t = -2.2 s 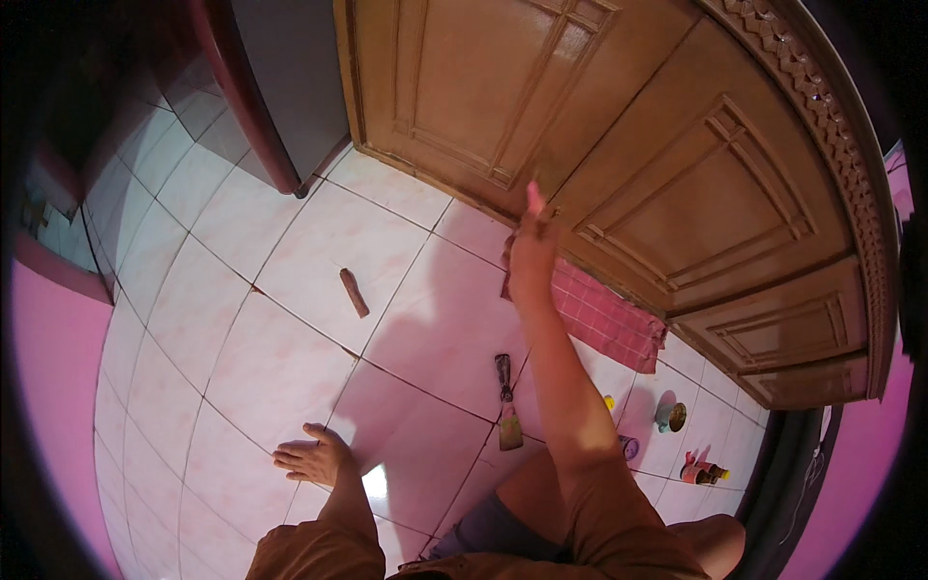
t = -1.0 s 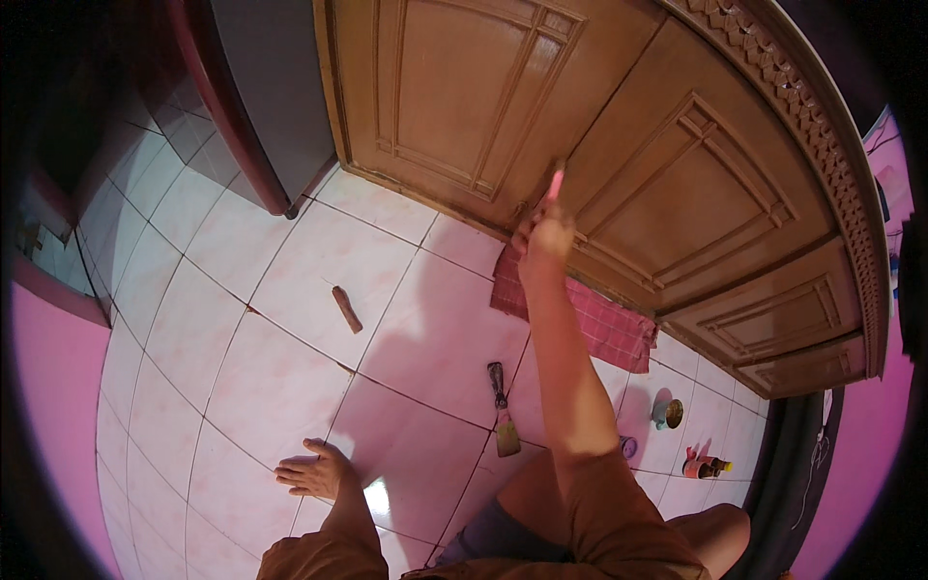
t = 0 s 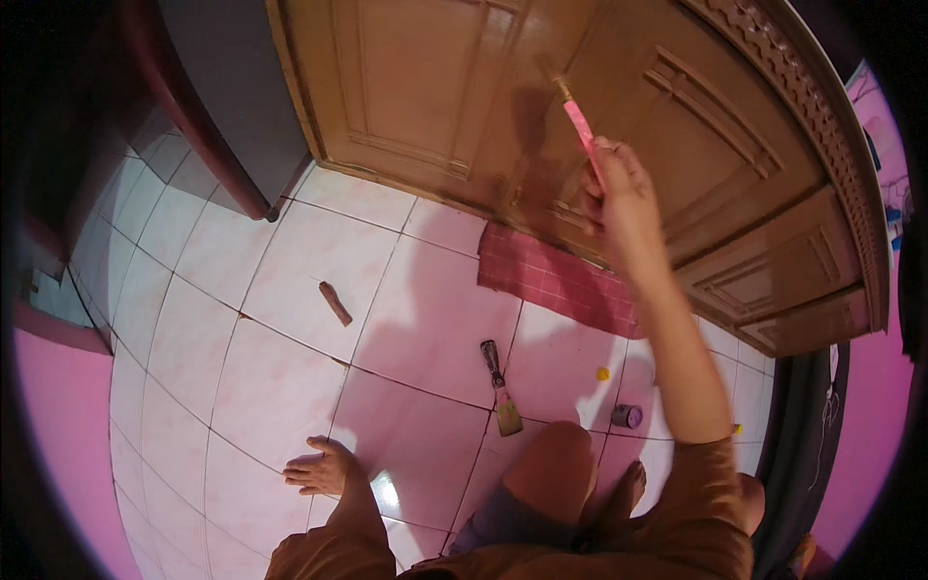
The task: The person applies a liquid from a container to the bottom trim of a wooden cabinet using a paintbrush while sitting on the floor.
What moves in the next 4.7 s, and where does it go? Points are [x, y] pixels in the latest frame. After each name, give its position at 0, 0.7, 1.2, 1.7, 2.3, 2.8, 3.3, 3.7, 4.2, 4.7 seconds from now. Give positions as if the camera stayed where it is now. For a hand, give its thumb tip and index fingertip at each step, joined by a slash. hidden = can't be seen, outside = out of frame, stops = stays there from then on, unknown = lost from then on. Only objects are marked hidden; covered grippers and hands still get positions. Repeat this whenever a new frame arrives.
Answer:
pink-handled paintbrush: [574, 113] [709, 387] [703, 385] [701, 366] [684, 359] [693, 365] [719, 386] [704, 385] [684, 372] [682, 373]
right hand: [600, 146]/[590, 154] [717, 401]/[717, 395] [708, 399]/[710, 395] [709, 384]/[704, 383] [691, 386]/[683, 389] [703, 388]/[696, 385] [737, 394]/[735, 391] [715, 385]/[716, 387] [687, 370]/[700, 366] [690, 368]/[696, 366]

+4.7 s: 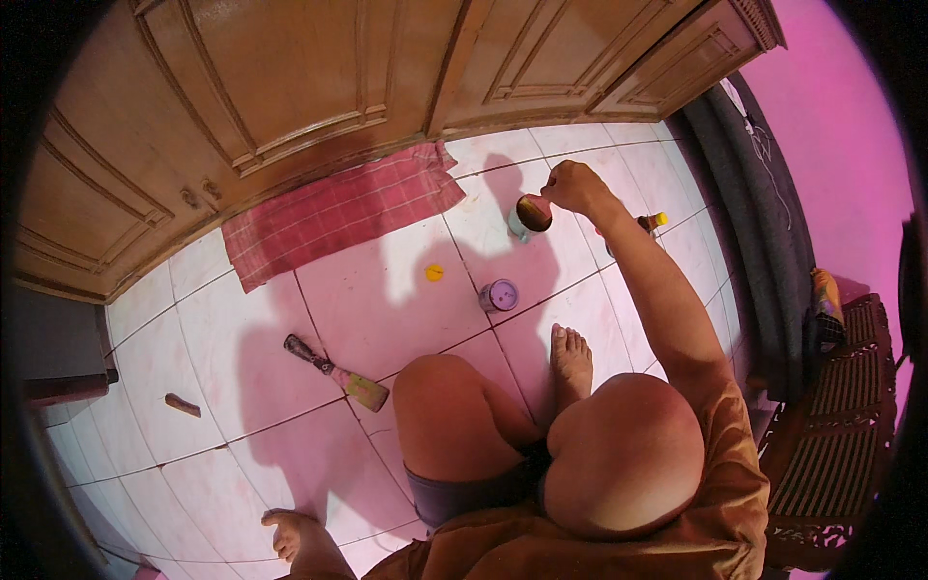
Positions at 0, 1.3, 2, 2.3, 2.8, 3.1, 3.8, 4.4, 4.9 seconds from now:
pink-handled paintbrush: [539, 206] [549, 207] [555, 208] [564, 209] [587, 223] [612, 233] [547, 108] [152, 267] [107, 286]
right hand: [544, 194]/[553, 186] [558, 197]/[567, 197] [566, 200]/[573, 200] [586, 202]/[589, 209] [613, 227]/[611, 234] [623, 241]/[615, 241] [600, 107]/[594, 126] [149, 259]/[162, 252] [106, 285]/[110, 269]

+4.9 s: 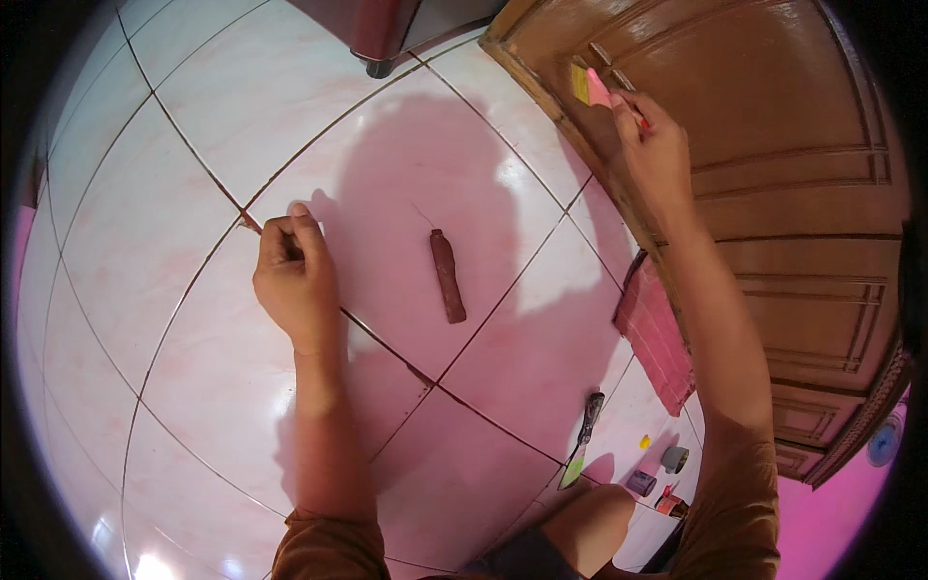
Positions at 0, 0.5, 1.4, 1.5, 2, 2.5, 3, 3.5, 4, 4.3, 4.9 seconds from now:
pink-handled paintbrush: [596, 88] [555, 69] [640, 181] [619, 138] [661, 234] [649, 215] [636, 194] [631, 176] [651, 198] [638, 194] [571, 107]
right hand: [619, 102]/[618, 100] [572, 73]/[576, 71] [654, 175]/[653, 170] [640, 146]/[639, 142] [662, 227]/[667, 234] [659, 226]/[661, 220] [633, 186]/[653, 197] [636, 168]/[650, 179] [656, 211]/[659, 203] [652, 212]/[653, 198] [576, 145]/[585, 123]

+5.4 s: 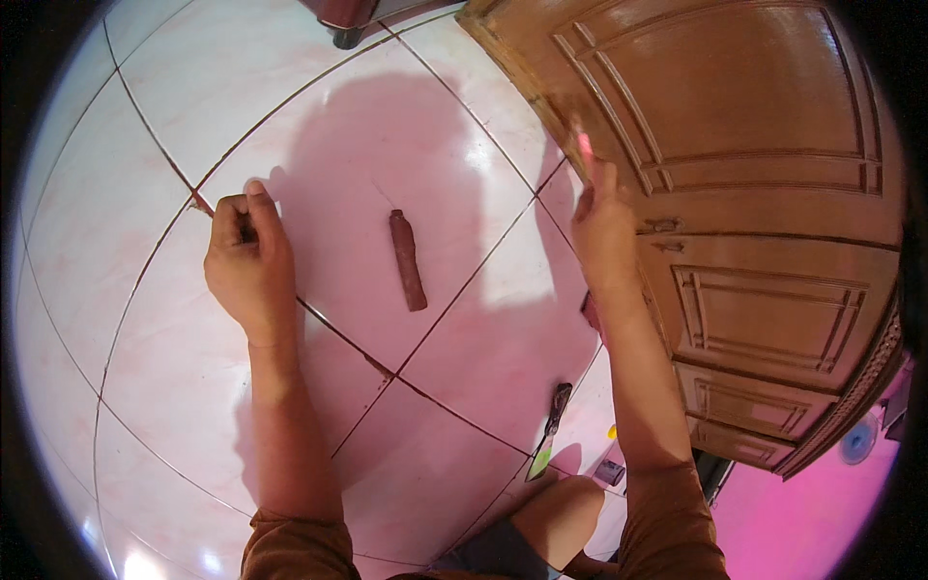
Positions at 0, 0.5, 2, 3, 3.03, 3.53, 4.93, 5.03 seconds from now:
pink-handled paintbrush: [583, 145] [601, 195] [620, 233] [509, 23] [514, 33] [519, 42] [515, 32] [513, 32]
right hand: [582, 188]/[589, 160] [598, 230]/[607, 198] [615, 267]/[625, 242] [534, 45]/[539, 33] [537, 53]/[541, 41] [540, 55]/[542, 47] [516, 41]/[526, 50] [513, 49]/[523, 47]

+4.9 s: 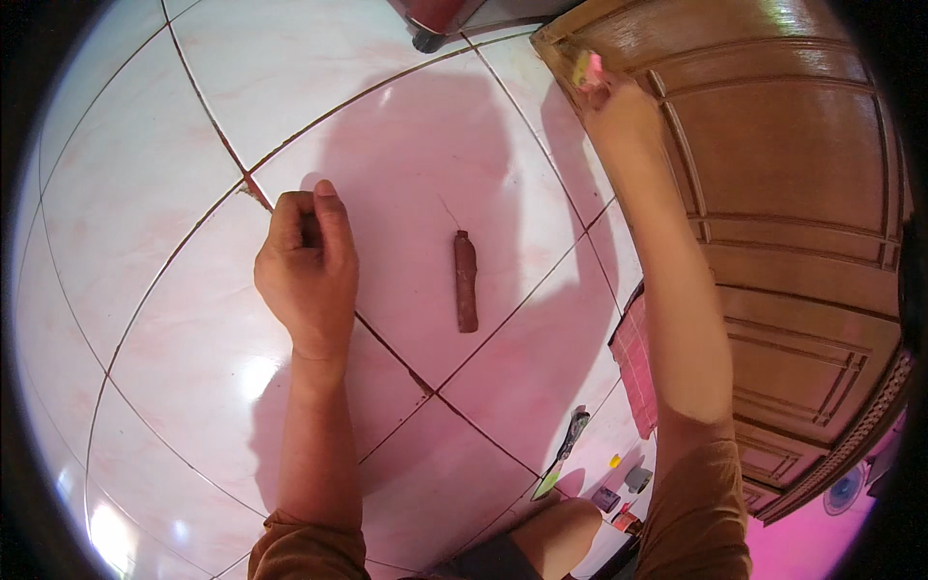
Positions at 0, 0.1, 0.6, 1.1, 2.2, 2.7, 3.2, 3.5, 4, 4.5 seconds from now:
pink-handled paintbrush: [592, 68] [591, 69] [568, 58] [570, 64] [629, 177] [633, 203] [645, 237] [642, 235] [644, 251] [654, 267]
left hand: [325, 184]/[328, 222] [324, 184]/[326, 222] [329, 183]/[329, 221] [334, 182]/[334, 217] [325, 182]/[326, 222] [323, 181]/[326, 212] [322, 179]/[326, 211] [319, 179]/[322, 208] stops
right hand: [593, 79]/[598, 87] [591, 87]/[597, 85] [583, 96]/[586, 76] [591, 97]/[593, 74] [631, 204]/[635, 188] [631, 246]/[642, 222] [638, 273]/[650, 256] [640, 275]/[649, 253] [641, 294]/[653, 268] [648, 307]/[662, 276]

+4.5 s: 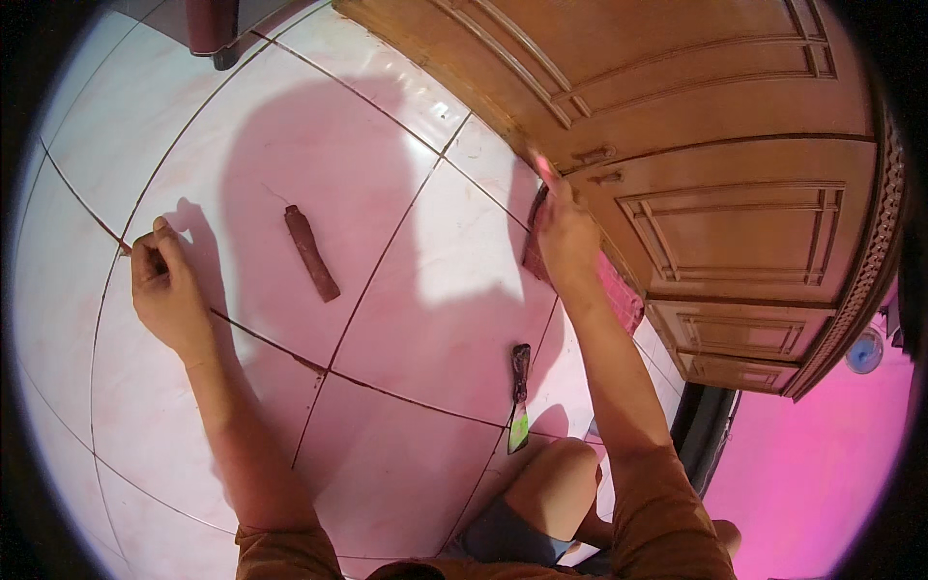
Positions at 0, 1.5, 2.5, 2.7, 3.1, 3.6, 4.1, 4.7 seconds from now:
pink-handled paintbrush: [542, 167] [537, 162] [597, 232] [524, 154] [625, 275] [596, 245] [619, 278] [644, 308]
left hand: [161, 222]/[178, 238] [161, 219]/[178, 233] [160, 224]/[178, 235] [157, 223]/[175, 228] [166, 217]/[176, 228] [149, 219]/[151, 228] [134, 215]/[139, 216] [205, 359]/[185, 398]
right hand: [553, 210]/[554, 172] [540, 195]/[548, 175] [596, 243]/[599, 238] [537, 187]/[542, 177] [632, 291]/[634, 283] [601, 264]/[607, 250] [613, 293]/[615, 282] [639, 321]/[643, 313]

